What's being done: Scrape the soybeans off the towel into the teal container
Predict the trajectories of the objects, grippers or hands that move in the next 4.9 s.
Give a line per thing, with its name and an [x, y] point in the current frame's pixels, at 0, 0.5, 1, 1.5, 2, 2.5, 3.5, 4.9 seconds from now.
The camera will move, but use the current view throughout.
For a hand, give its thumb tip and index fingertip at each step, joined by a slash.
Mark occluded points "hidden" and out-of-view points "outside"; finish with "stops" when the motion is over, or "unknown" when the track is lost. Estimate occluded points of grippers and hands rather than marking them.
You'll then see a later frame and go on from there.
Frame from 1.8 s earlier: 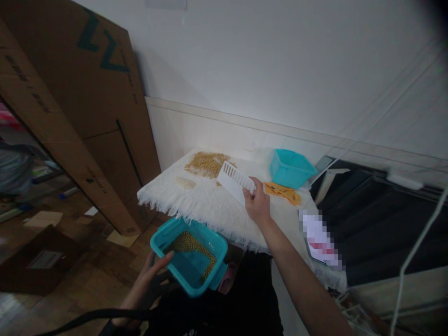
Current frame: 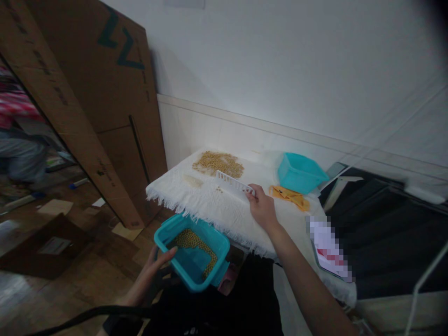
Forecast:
white slotted plastic scraper: [234, 187] [228, 209] [226, 214] [249, 188] [248, 187] [245, 189] [244, 189] [244, 199]
right hand: [248, 193]/[246, 187] [244, 215]/[235, 210] [249, 221]/[242, 215] [263, 193]/[263, 190] [262, 194]/[261, 191] [259, 194]/[258, 191] [257, 195]/[256, 192] [258, 204]/[258, 202]

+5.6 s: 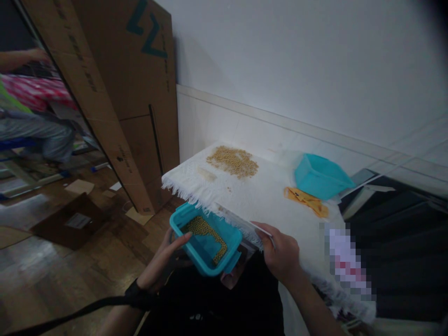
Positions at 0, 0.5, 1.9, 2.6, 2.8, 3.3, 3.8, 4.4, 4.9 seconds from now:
white slotted plastic scraper: [242, 225] [244, 189] [251, 175] [272, 173] [268, 173] [261, 173] [254, 173] stops
left hand: [192, 230]/[187, 220] [190, 232]/[187, 222] [195, 235]/[184, 225] stops
right hand: [261, 231]/[251, 225] [260, 200]/[256, 196] [263, 174]/[263, 175] [286, 176]/[286, 179] [281, 176]/[282, 180] [275, 176]/[276, 180] [270, 177]/[270, 180] stops

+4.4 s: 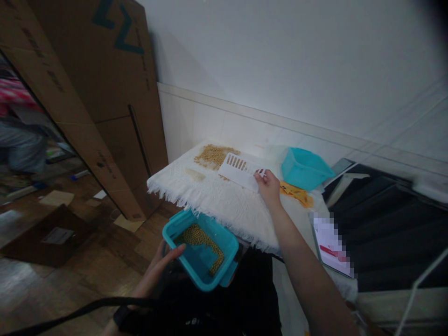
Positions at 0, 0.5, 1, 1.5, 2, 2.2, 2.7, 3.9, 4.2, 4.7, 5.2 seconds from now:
teal plastic container with latches: [200, 248] [200, 249] [201, 248] [200, 248] [201, 249] [201, 249] [199, 248] [201, 238] [198, 234] [196, 235] [196, 239]
white slotted plastic scraper: [241, 172] [243, 171] [242, 171] [241, 173] [245, 175] [245, 175] [246, 178] [232, 206] [223, 204] [228, 198] [244, 179]
left hand: [186, 241]/[177, 232] [187, 241]/[178, 232] [187, 241]/[178, 231] [187, 241]/[178, 230] [187, 240]/[177, 231] [187, 241]/[178, 231] [186, 240]/[177, 229] [188, 231]/[182, 224] [185, 228]/[176, 221] [184, 229]/[175, 221] [182, 232]/[174, 223]
right hand: [254, 173]/[256, 177] [257, 173]/[259, 177] [257, 173]/[259, 178] [255, 174]/[258, 179] [258, 174]/[261, 178] [258, 174]/[260, 178] [258, 179]/[261, 180] [249, 214]/[244, 211] [241, 215]/[235, 211] [248, 209]/[244, 205] [257, 186]/[256, 190]

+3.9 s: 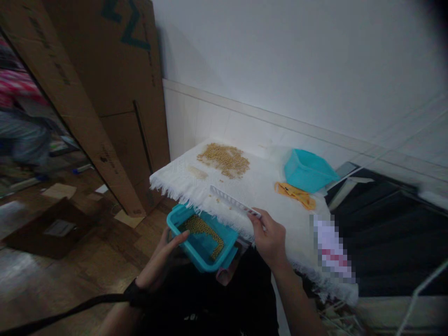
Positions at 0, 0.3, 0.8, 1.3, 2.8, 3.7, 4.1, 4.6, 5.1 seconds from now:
white slotted plastic scraper: [234, 205] [226, 203] [231, 197] [247, 179] [235, 194] [254, 177] [246, 176] [247, 177] [245, 180]
left hand: [190, 228]/[184, 221] [187, 225]/[178, 217] [186, 226]/[177, 218] [184, 229]/[176, 220] [186, 227]/[177, 219] [184, 231]/[175, 222] [183, 234]/[173, 225] stops
right hand: [252, 214]/[247, 211] [244, 214]/[238, 210] [252, 209]/[247, 205] [260, 186]/[259, 191] [252, 200]/[248, 198] [268, 187]/[267, 189] [260, 180]/[258, 184] [261, 183]/[261, 188] [260, 185]/[259, 189]

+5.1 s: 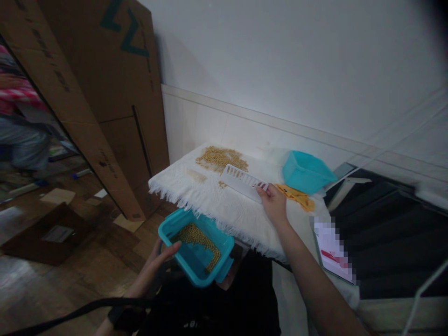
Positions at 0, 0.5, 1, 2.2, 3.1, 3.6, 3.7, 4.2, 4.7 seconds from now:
white slotted plastic scraper: [243, 183] [246, 182] [247, 183] [244, 186] [247, 192] [238, 208] [235, 216] [247, 185] [243, 184]
right hand: [258, 187]/[258, 191] [260, 187]/[260, 189] [263, 186]/[263, 191] [259, 189]/[259, 192] [260, 196]/[259, 199] [257, 216]/[253, 213] [256, 222]/[250, 220] [262, 192]/[263, 197] [258, 189]/[259, 195]

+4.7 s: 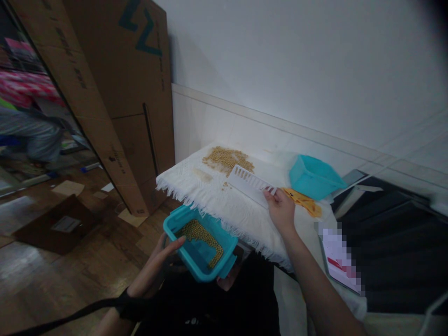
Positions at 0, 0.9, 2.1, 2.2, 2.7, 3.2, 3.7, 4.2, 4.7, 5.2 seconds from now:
white slotted plastic scraper: [250, 186] [249, 190] [245, 188] [245, 189] [243, 200] [248, 195] [241, 187] [237, 214] [269, 178] [265, 180]
right hand: [265, 191]/[265, 197] [264, 196]/[265, 204] [259, 192]/[259, 197] [260, 193]/[259, 196] [261, 204]/[258, 202] [264, 202]/[261, 200] [255, 194]/[252, 192] [257, 214]/[252, 213] [281, 185]/[281, 188] [279, 187]/[280, 195]

